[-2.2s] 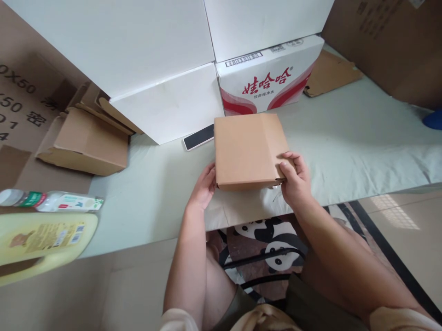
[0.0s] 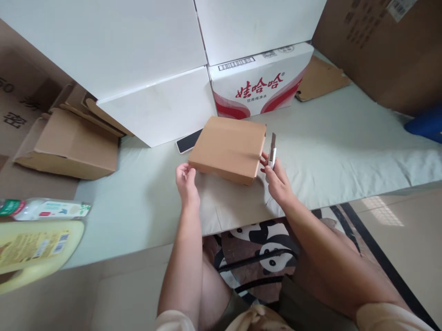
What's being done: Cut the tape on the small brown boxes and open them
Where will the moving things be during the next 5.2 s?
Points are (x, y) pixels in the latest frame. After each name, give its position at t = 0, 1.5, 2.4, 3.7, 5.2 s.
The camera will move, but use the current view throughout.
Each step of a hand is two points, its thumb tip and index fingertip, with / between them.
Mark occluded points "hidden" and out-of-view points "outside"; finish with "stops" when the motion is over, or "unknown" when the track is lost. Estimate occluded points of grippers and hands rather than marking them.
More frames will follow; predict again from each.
small brown cardboard box: (228, 149) (241, 142) (228, 142) (221, 173) (203, 162)
white utility knife: (272, 154) (273, 177) (294, 164) (291, 173) (291, 173)
left hand: (193, 167)/(188, 165) (216, 164)/(205, 171) (201, 163)/(192, 170) (175, 173)/(177, 184) (161, 171)/(168, 180)
right hand: (265, 165)/(259, 156) (272, 174)/(271, 179) (297, 165)/(296, 168) (255, 159)/(255, 146) (260, 169)/(262, 157)

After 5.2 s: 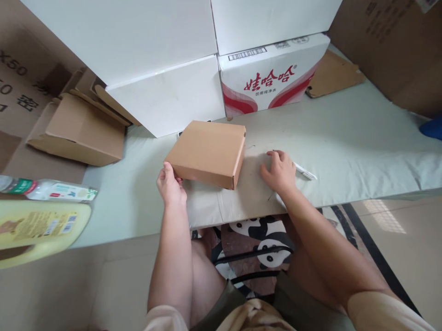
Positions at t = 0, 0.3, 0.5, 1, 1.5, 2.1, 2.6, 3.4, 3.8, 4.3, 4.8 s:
small brown cardboard box: (207, 154) (208, 153) (208, 153) (217, 147) (216, 147) (216, 147) (217, 147) (219, 146) (220, 146) (218, 146) (216, 146)
white utility knife: (299, 169) (301, 172) (288, 169) (288, 170) stops
left hand: (165, 160)/(172, 170) (165, 160)/(171, 171) (166, 160)/(171, 172) (181, 159)/(183, 170) (182, 159)/(184, 169) (182, 159)/(184, 168) (182, 159)/(184, 169) (183, 160)/(185, 170) (186, 161)/(187, 170) (182, 161)/(183, 169) (179, 160)/(180, 167)
right hand: (264, 164)/(266, 153) (270, 165)/(274, 153) (268, 167)/(267, 155) (264, 169)/(260, 166) (264, 169)/(260, 168) (263, 170)/(259, 168) (262, 170)/(259, 168) (259, 172)/(258, 169) (256, 174)/(255, 171) (259, 172)/(256, 171) (264, 163)/(260, 164)

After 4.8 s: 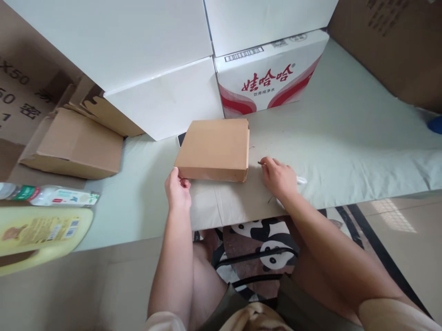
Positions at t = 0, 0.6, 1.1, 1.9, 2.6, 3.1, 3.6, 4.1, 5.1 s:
small brown cardboard box: (214, 149) (213, 149) (214, 149) (227, 148) (263, 169) (264, 169) (266, 168) (266, 168) (270, 165)
white utility knife: (285, 174) (291, 168) (268, 159) (306, 164) (243, 181) (243, 183) (245, 182) (242, 187) (241, 189)
left hand: (177, 164)/(178, 170) (177, 165)/(178, 170) (178, 165)/(179, 172) (202, 169)/(195, 180) (219, 176)/(213, 185) (221, 175)/(218, 180) (223, 175)/(219, 179) stops
right hand: (264, 165)/(260, 165) (278, 161)/(280, 163) (270, 167)/(268, 166) (295, 156)/(296, 156) (235, 183)/(225, 178) (237, 184)/(227, 178) (238, 184)/(229, 179) (236, 190)/(229, 184) (238, 195)/(229, 185)

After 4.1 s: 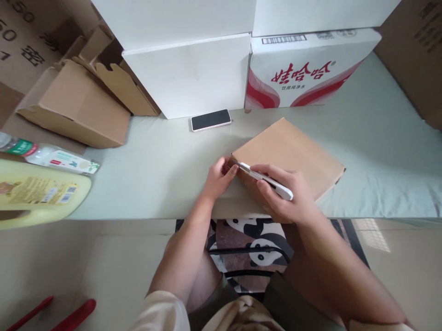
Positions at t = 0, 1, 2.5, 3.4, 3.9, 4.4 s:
white utility knife: (264, 180) (263, 182) (287, 181) (301, 198) (289, 197) (298, 195)
left hand: (239, 165)/(233, 168) (236, 165)/(235, 166) (233, 166)/(233, 166) (232, 154)/(232, 166) (236, 154)/(231, 168) (238, 154)/(228, 170)
right hand: (258, 182)/(249, 175) (258, 188)/(249, 177) (283, 181)/(272, 184) (290, 196)/(279, 201) (282, 197)/(275, 200) (290, 195)/(282, 200)

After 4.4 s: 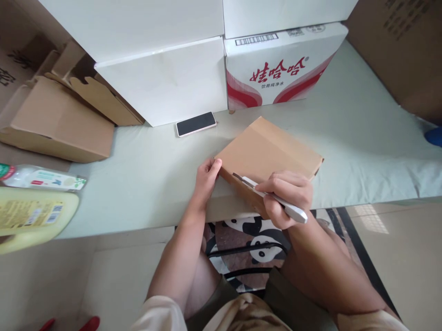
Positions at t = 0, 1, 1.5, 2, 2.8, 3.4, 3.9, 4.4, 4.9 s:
small brown cardboard box: (267, 164) (268, 163) (267, 165) (243, 169) (215, 173) (243, 136) (249, 137) (247, 141) (254, 144)
white utility knife: (270, 196) (272, 197) (277, 201) (328, 154) (289, 155) stops
left hand: (221, 157)/(215, 173) (220, 157)/(215, 174) (220, 157)/(215, 173) (195, 151)/(198, 158) (178, 150)/(202, 156) (213, 164)/(207, 171) (198, 159)/(200, 166) (187, 160)/(197, 157) (206, 164)/(205, 160)
right hand: (269, 195)/(261, 200) (270, 196)/(261, 201) (271, 198)/(265, 204) (347, 157)/(324, 147) (270, 167)/(258, 162) (273, 154)/(289, 136) (279, 151)/(279, 165) (274, 158)/(270, 151) (251, 175)/(254, 167)

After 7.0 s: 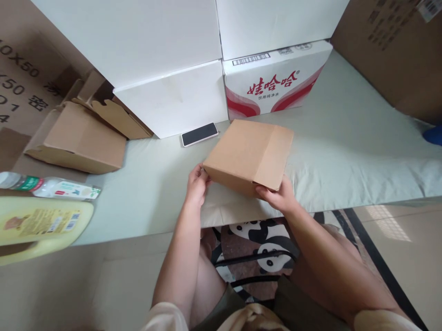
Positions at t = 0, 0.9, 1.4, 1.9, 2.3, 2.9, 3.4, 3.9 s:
small brown cardboard box: (249, 157) (250, 157) (250, 158) (240, 155) (229, 138) (243, 146) (226, 145) (214, 152)
white utility knife: (280, 158) (280, 158) (280, 158) (280, 158) (280, 158) (280, 158) (280, 158) (291, 153)
left hand: (212, 168)/(210, 166) (212, 166)/(210, 168) (212, 166)/(212, 164) (207, 170)/(204, 163) (207, 178)/(202, 165) (208, 177)/(200, 158) (191, 168)/(191, 164) (183, 173)/(185, 167)
right hand: (254, 187)/(257, 188) (255, 187)/(254, 189) (252, 189)/(255, 192) (274, 170)/(267, 173) (273, 164)/(270, 152) (280, 163)/(273, 148) (266, 170)/(263, 163) (276, 165)/(277, 151)

